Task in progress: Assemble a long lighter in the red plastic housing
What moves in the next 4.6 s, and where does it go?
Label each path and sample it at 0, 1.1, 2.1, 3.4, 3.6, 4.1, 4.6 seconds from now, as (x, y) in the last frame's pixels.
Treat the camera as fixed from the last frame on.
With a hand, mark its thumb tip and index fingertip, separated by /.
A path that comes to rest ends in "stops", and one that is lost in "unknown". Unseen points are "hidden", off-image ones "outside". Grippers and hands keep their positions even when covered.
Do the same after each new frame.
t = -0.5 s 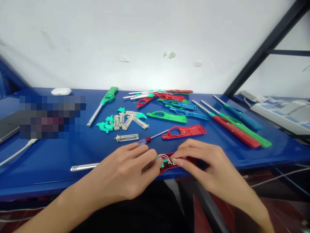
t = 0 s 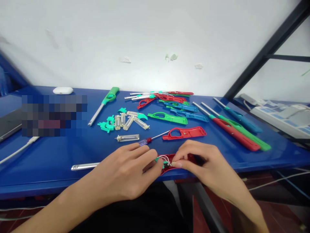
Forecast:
red lighter housing half with green trigger and wires: (170, 162) (170, 163) (169, 170) (163, 175) (163, 175) (163, 176) (163, 173)
metal nozzle tube with green collar: (96, 165) (105, 163) (105, 162) (96, 170) stops
left hand: (159, 164)/(159, 164) (154, 177)/(163, 163) (141, 176)/(160, 169) (126, 188)/(151, 181) (126, 188)/(151, 182) (127, 187)/(153, 180) (136, 183)/(152, 173)
right hand: (170, 161)/(174, 166) (173, 159)/(169, 163) (171, 169)/(169, 166) (163, 155)/(208, 210) (153, 158)/(207, 201) (167, 178)/(168, 178) (165, 182)/(157, 169)

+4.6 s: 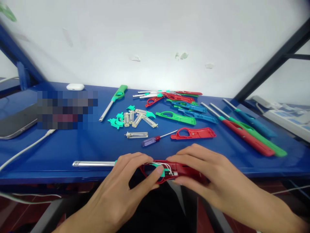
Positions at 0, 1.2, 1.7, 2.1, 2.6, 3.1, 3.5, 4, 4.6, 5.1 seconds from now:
red lighter housing half with green trigger and wires: (172, 171) (166, 164) (167, 164) (168, 164) stops
metal nozzle tube with green collar: (107, 164) (105, 161) (83, 157) (85, 157) (87, 157) (79, 172) (85, 168) (87, 167) (89, 166) (130, 157)
left hand: (144, 179)/(161, 170) (146, 170)/(159, 167) (141, 150)/(149, 157) (131, 154)/(145, 162) (134, 162)/(142, 166) (142, 152)/(145, 154) (139, 152)/(142, 154) (142, 150)/(145, 153) (141, 155)/(151, 158) (129, 161)/(143, 149)
right hand: (174, 180)/(166, 167) (164, 177)/(157, 163) (166, 174)/(158, 165) stops

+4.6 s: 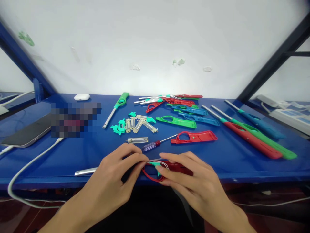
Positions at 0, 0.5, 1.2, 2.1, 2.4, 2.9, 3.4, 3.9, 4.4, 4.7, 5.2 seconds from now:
metal nozzle tube with green collar: (93, 171) (130, 162) (136, 161) (116, 159) (96, 155) (103, 156) (103, 156) (102, 157) stops
left hand: (141, 160)/(150, 162) (129, 166)/(143, 154) (130, 159)/(137, 166) (129, 169)/(141, 167) (135, 159)/(144, 161) (129, 161)/(153, 162) (127, 163)/(155, 163) (129, 161)/(156, 157) (122, 164)/(163, 162) (125, 160)/(162, 159) (127, 161)/(160, 161)
right hand: (167, 178)/(157, 172) (166, 177)/(157, 171) (167, 177)/(156, 170) (167, 177)/(156, 170) (167, 177)/(157, 170) (167, 178)/(156, 169) (168, 176)/(157, 171) (166, 177)/(157, 171) (170, 159)/(162, 153) (164, 157)/(164, 161) (177, 162)/(167, 164)

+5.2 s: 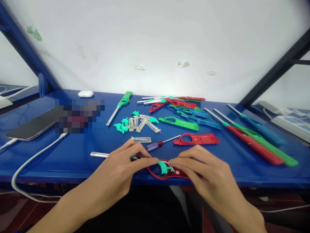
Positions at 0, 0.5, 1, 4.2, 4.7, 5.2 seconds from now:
red lighter housing half with green trigger and wires: (173, 170) (174, 170) (173, 170) hidden (172, 163) (172, 163)
metal nozzle tube with green collar: (106, 155) (106, 155) (106, 156) hidden (120, 156) (120, 156)
right hand: (180, 163)/(170, 164) (180, 166)/(171, 163) (185, 169)/(170, 168) unknown

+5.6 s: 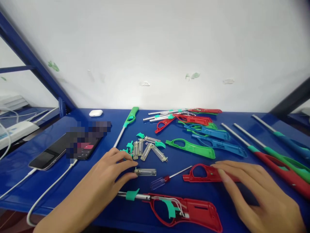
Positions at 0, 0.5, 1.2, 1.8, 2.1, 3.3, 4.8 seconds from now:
clear plastic fuel tank: (145, 172) (145, 162) (220, 130) (198, 136) (196, 139) (176, 147) (213, 214)
left hand: (134, 168)/(140, 167) (137, 168)/(142, 160) (145, 142)/(143, 140) (148, 141)/(145, 139) (159, 132)/(153, 137) (175, 145)/(163, 152) (176, 198)/(178, 205)
right hand: (223, 177)/(216, 169) (206, 174)/(199, 165) (218, 142)/(215, 134) (194, 139)/(192, 134) (192, 142)/(187, 137) (181, 152)/(174, 146) (202, 203)/(210, 220)

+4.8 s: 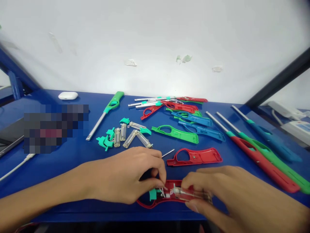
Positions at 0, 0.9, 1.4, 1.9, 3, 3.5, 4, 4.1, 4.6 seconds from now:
clear plastic fuel tank: (192, 194) (190, 189) (192, 188) (190, 187) (187, 186) stops
right hand: (184, 186)/(190, 200) (186, 181)/(183, 195) (190, 181)/(180, 188) (190, 181)/(179, 191) (189, 177)/(180, 194) (194, 180)/(182, 193) (197, 183)/(183, 197) (197, 184)/(184, 199) (197, 185)/(186, 200)

